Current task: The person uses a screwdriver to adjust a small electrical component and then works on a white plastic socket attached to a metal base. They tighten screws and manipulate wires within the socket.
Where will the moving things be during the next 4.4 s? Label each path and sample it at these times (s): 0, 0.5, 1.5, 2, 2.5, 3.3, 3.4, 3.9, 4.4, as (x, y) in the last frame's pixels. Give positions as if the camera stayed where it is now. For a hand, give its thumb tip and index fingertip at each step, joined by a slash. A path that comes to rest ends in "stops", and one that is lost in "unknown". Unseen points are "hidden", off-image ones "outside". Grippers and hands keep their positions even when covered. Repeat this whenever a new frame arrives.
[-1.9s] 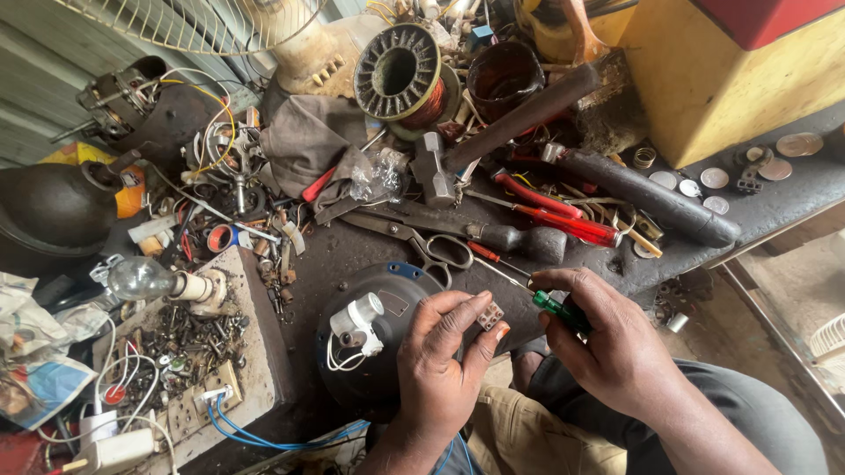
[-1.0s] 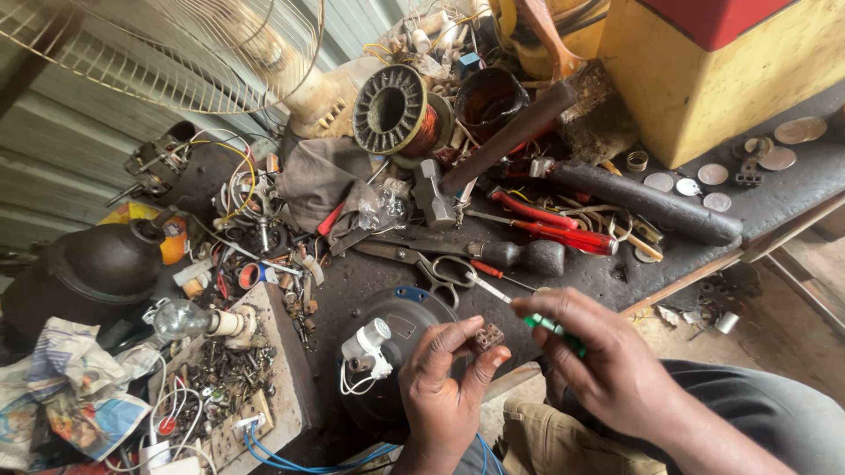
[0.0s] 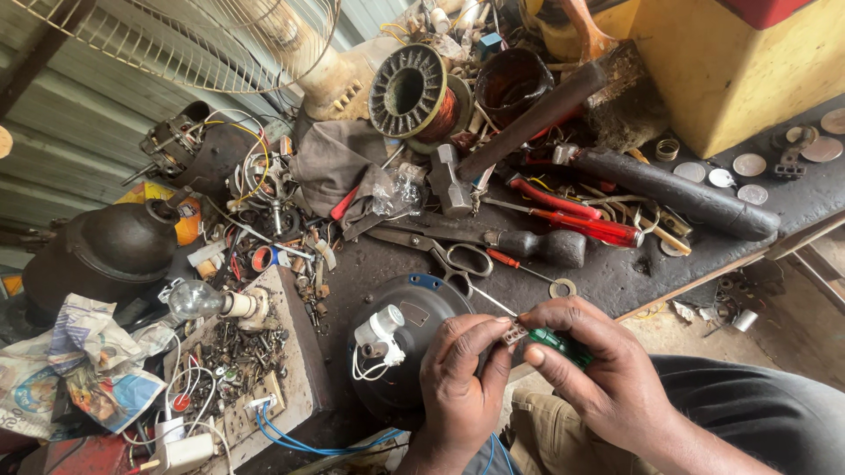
green-handled screwdriver: (535, 334) (535, 333) (530, 338) (570, 303) (566, 342) (552, 344) (553, 341) (560, 341) (578, 352)
small brown terminal connector block: (514, 334) (513, 335) hidden hidden (474, 295) (484, 298) (484, 297) (492, 301) (494, 310)
round dark metal fan motor base with white socket: (409, 347) (409, 347) (409, 347) (384, 340) (348, 304) stops
left hand: (512, 343)/(504, 320) (510, 348)/(500, 320) (525, 352)/(521, 321) (529, 366)/(528, 339) (460, 298)/(468, 274) (472, 301)/(485, 280) (476, 301)/(487, 281) (489, 306)/(498, 288) (493, 316)/(503, 302)
right hand: (531, 355)/(527, 325) (523, 355)/(522, 326) (522, 357)/(521, 322) (573, 321)/(587, 298) (575, 362)/(588, 336) (556, 353)/(568, 335) (555, 353)/(567, 335) (563, 354)/(571, 334) (581, 366)/(589, 346)

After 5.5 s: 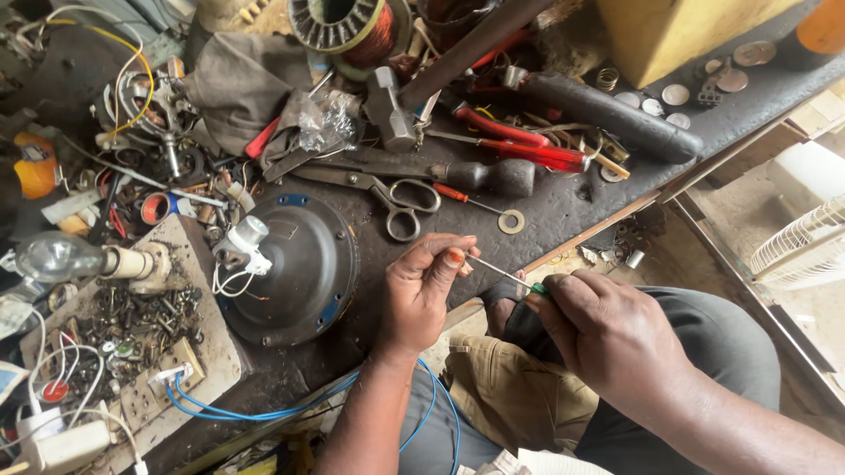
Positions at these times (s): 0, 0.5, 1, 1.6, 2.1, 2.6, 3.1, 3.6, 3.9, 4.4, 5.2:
green-handled screwdriver: (537, 289) (532, 292) (572, 296) (549, 303) (551, 304) (549, 305) (548, 308) (546, 308) (561, 300) (566, 298) (573, 291)
small brown terminal connector block: (462, 255) (460, 261) (445, 257) (458, 242) (461, 242) (463, 244) (465, 244) (471, 250) (472, 250) (480, 253) (483, 257)
left hand: (460, 255)/(471, 242) (454, 257)/(469, 248) (426, 255)/(443, 233) (446, 252)/(452, 227) (450, 253)/(454, 227) (453, 256)/(454, 225) (455, 255)/(456, 224) (478, 269)/(458, 229) (481, 269)/(463, 231) (487, 269)/(474, 232) (493, 270)/(477, 236)
right hand: (536, 308)/(554, 302) (563, 329)/(540, 284) (570, 314)/(590, 284) (554, 324)/(560, 297) (555, 324)/(555, 293) (552, 325)/(554, 295) (551, 327)/(555, 298) (551, 326)/(559, 299) (566, 317)/(574, 291) (567, 314)/(577, 287) (574, 302)/(583, 288)

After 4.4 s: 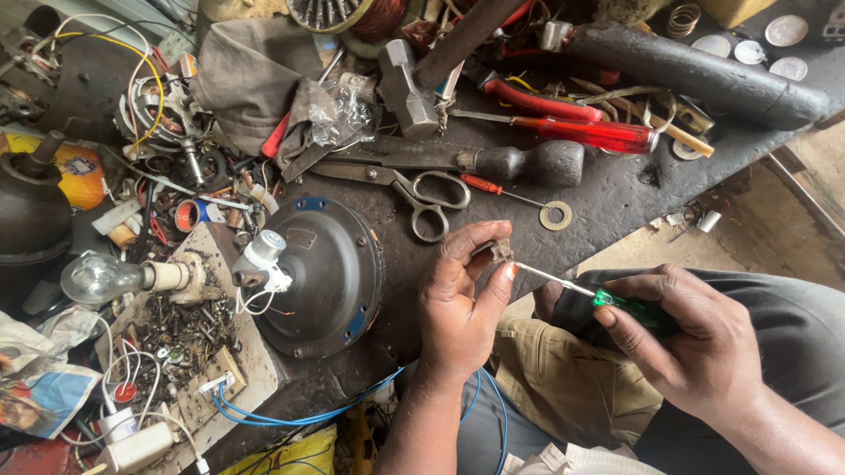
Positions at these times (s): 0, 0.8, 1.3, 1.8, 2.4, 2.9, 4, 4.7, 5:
green-handled screwdriver: (602, 298) (611, 290) (600, 294) (622, 285) (599, 315) (591, 324) (550, 330) (539, 300) (536, 302)
small brown terminal connector block: (502, 251) (505, 256) (507, 257) (489, 276) (478, 297) (474, 298) (466, 296) (459, 294) (458, 294)
left hand: (510, 268)/(495, 228) (518, 269)/(497, 235) (519, 270)/(498, 237) (486, 284)/(488, 256) (482, 305)/(482, 278) (473, 309)/(474, 285) (469, 303)/(463, 286) (465, 300)/(461, 281) (464, 299)/(458, 281)
right hand: (603, 316)/(615, 286) (612, 302)/(624, 286) (599, 308)/(611, 290) (624, 301)/(642, 282) (606, 336)/(615, 306) (604, 345)/(607, 311) (555, 347)/(553, 310) (544, 322)/(555, 297) (537, 328)/(548, 298)

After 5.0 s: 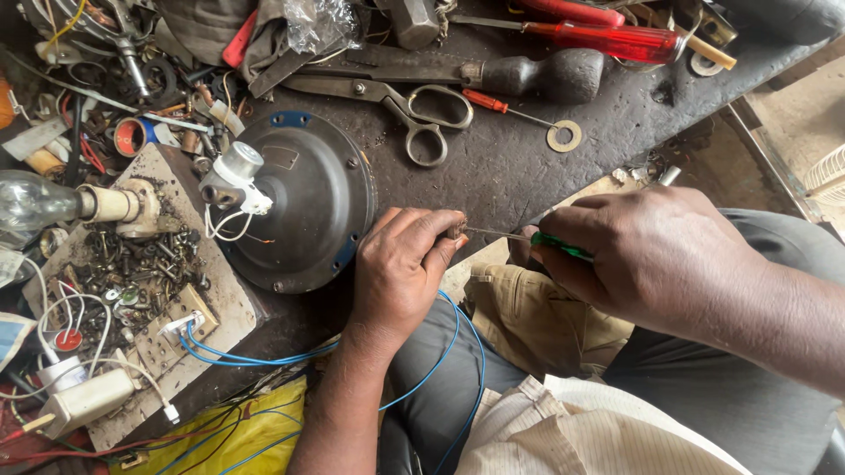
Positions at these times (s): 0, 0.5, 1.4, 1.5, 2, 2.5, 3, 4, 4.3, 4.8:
green-handled screwdriver: (537, 239) (519, 247) (521, 269) (519, 273) (526, 270) (503, 266) (500, 255) (522, 255) stops
left hand: (461, 237)/(456, 215) (452, 246)/(439, 220) (446, 242)/(444, 217) (445, 243)/(446, 216) (447, 244)/(448, 220) (443, 241)/(439, 215) (444, 243)/(440, 212) (444, 241)/(445, 213) stops
right hand: (540, 264)/(548, 236) (532, 283)/(522, 228) (521, 281)/(526, 261) (516, 286)/(523, 269) (512, 278)/(519, 261) (501, 276)/(497, 255) (513, 293)/(496, 245) (516, 265)/(531, 254) (520, 274)/(522, 254) (524, 253)/(537, 234)

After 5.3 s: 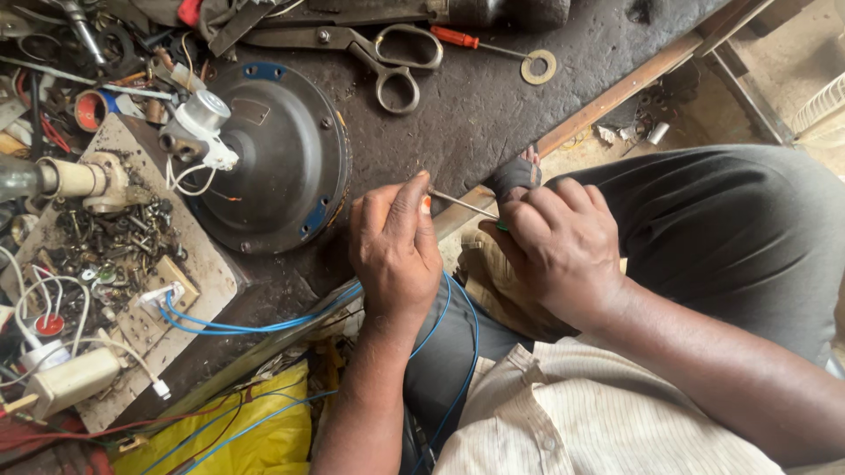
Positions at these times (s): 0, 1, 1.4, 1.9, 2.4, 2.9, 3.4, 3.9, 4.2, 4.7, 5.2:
green-handled screwdriver: (503, 222) (478, 200) (483, 192) (485, 194) (485, 190) (484, 190) (487, 189) (480, 203) (555, 147) (567, 143) (526, 189)
small brown terminal connector block: hidden (411, 176) (411, 174) (411, 173) (410, 173) (407, 174) (408, 177) (411, 177) (417, 169) (412, 125) (431, 138)
left hand: (425, 203)/(425, 173) (410, 189)/(405, 160) (412, 187)/(406, 160) (412, 186)/(406, 159) (409, 186)/(401, 159) (406, 186)/(401, 162) (407, 187)/(399, 162) (415, 187)/(401, 159) (421, 183)/(411, 156) (410, 145)/(414, 125) (427, 153)/(417, 122)
right hand: (492, 231)/(507, 206) (490, 230)/(492, 180) (500, 205)/(510, 167) (500, 207)/(503, 173) (505, 196)/(506, 160) (503, 196)/(506, 166) (510, 186)/(516, 157) (498, 220)/(496, 195) (578, 161)/(593, 146) (585, 160)/(602, 141) (542, 212)/(568, 189)

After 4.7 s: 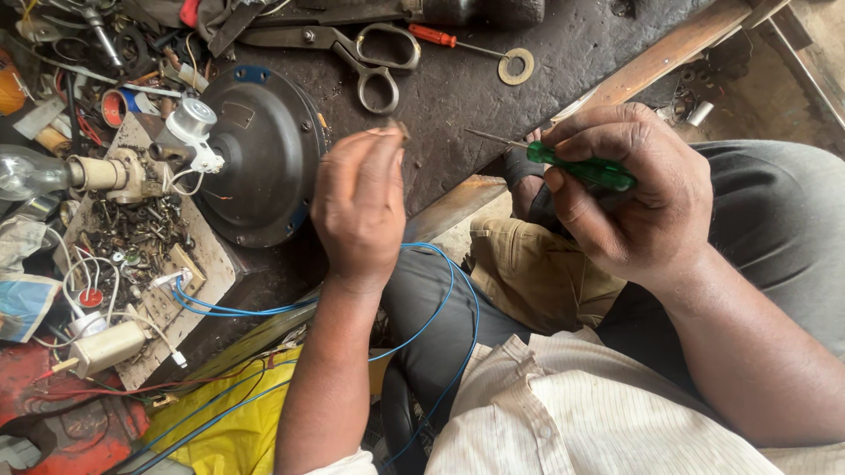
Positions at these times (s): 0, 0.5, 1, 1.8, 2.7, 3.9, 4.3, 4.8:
green-handled screwdriver: (537, 152) (493, 197) (485, 188) (672, 224) outside hidden hidden outside
small brown terminal connector block: (396, 129) (414, 141) (404, 158) (388, 183) outside hidden hidden hidden
left hand: (397, 147)/(396, 130) (414, 155)/(398, 128) (432, 157)/(422, 127) (388, 207)/(364, 177) (441, 288)/(436, 256) (384, 245)/(365, 224) (410, 221)/(392, 196) (434, 189)/(415, 161)
right hand: (558, 168)/(569, 151) (508, 219)/(529, 199) (495, 207)/(505, 188) (609, 213)/(645, 173) outside (728, 233)/(721, 224) (789, 226)/(780, 221) (832, 173)/outside

